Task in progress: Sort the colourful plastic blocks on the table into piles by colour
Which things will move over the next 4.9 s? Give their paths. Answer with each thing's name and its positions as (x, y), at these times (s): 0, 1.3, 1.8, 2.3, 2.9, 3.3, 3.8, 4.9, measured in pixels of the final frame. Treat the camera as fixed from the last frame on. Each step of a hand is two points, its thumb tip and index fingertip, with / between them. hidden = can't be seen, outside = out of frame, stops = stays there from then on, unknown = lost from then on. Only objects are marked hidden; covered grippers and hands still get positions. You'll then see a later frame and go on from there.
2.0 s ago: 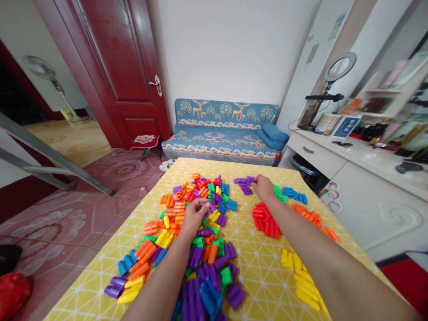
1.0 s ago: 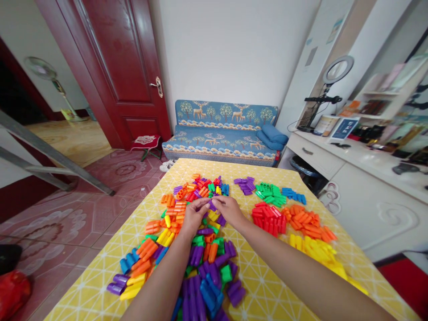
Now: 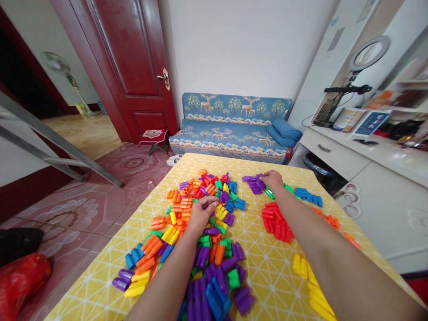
purple plastic block: hidden hidden hidden hidden (216, 216) (230, 204) (243, 192) hidden

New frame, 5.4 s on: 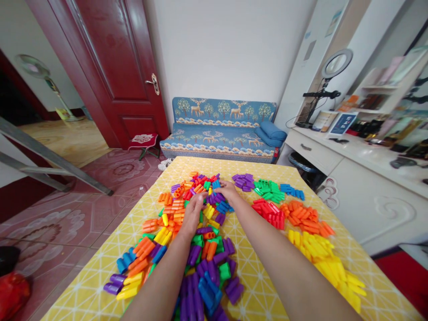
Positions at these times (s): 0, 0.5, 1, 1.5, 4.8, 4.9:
blue plastic block: (216, 187) (207, 190) (212, 198) (216, 200) (280, 182) (280, 182)
left hand: (203, 196)/(209, 193) (210, 200)/(209, 190) (213, 204)/(215, 204) stops

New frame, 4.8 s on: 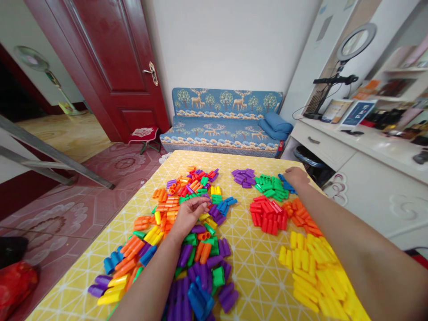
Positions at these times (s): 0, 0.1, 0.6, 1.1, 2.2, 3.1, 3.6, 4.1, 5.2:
blue plastic block: (230, 202) (230, 202) (224, 210) (221, 215) (297, 187) (297, 194) (297, 194) (297, 194) hidden
blue plastic block: hidden hidden hidden hidden (220, 213) (220, 213) (226, 211) (307, 184) hidden
left hand: (209, 204)/(210, 201) (209, 204)/(210, 201) (210, 206)/(211, 202) (215, 215)/(216, 209) (210, 207)/(211, 200) stops
right hand: (282, 171)/(281, 168) (274, 170)/(271, 167) (223, 219)/(224, 206) (215, 219)/(218, 215) (300, 191)/(298, 187) (228, 213)/(221, 206) (229, 214)/(226, 210) (310, 181)/(309, 182) (294, 174)/(293, 173)

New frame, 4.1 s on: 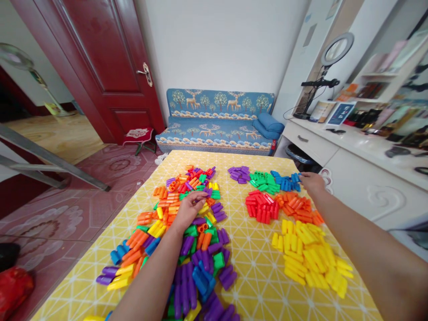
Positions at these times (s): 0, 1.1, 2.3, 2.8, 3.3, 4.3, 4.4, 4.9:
heap of mixed-colour blocks: (197, 278) (197, 278) (197, 278) (195, 278) (196, 243) (190, 242) (192, 243) (200, 240)
left hand: (206, 200)/(208, 195) (206, 200)/(208, 195) (179, 284)/(188, 266) outside/(195, 299) (185, 266)/(192, 231) (187, 226)/(181, 210) (190, 228)/(182, 209) (197, 238)/(193, 214)
right hand: (298, 175)/(298, 176) (284, 169)/(283, 168) (224, 229)/(221, 229) outside/(210, 270) (206, 258)/(209, 229) (195, 259)/(203, 227) (203, 250)/(204, 224) (220, 216)/(216, 207)

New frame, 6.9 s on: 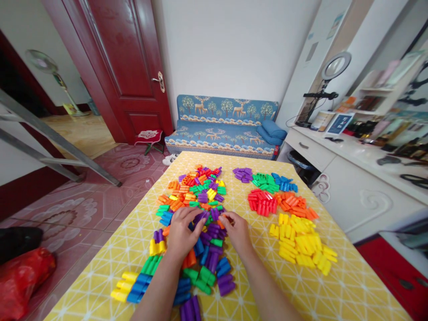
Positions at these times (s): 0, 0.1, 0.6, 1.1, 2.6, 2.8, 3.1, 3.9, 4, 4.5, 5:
orange plastic block: (220, 224) (220, 225) (219, 224) (224, 226) (297, 198) hidden hidden hidden hidden hidden hidden
orange plastic block: hidden hidden hidden (206, 206) (206, 206) (206, 206) (206, 206) (209, 214) (209, 214) (312, 194) (313, 209)
right hand: (220, 216)/(219, 217) (218, 219)/(217, 216) (216, 225)/(216, 222) (227, 219)/(226, 214) (291, 198)/(292, 196) (253, 204)/(249, 201) (211, 213)/(204, 202) (208, 218)/(208, 213) (209, 217)/(209, 212) (309, 193)/(311, 193) (312, 201)/(312, 208)

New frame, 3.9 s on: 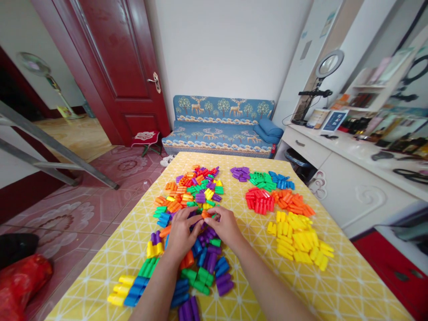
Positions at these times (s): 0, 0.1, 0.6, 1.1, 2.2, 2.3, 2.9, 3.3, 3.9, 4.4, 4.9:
orange plastic block: (206, 214) (207, 214) (309, 191) (310, 206) hidden hidden hidden hidden hidden hidden hidden
left hand: (202, 221)/(205, 219) (202, 221)/(206, 218) (203, 221)/(206, 218) (203, 221)/(206, 218) (200, 219)/(199, 228) (200, 219)/(199, 228) (201, 221)/(202, 223) (202, 221)/(202, 208) (197, 217)/(196, 211) (202, 221)/(199, 216) (200, 222)/(203, 215)
right hand: (206, 218)/(206, 214) (206, 217)/(206, 212) (305, 191)/(307, 190) (309, 198)/(309, 205) (214, 220)/(207, 211) (213, 220)/(207, 212) (214, 222)/(211, 213) (208, 210)/(206, 207) (208, 224)/(206, 219) (202, 231)/(206, 215) (207, 225)/(210, 208)

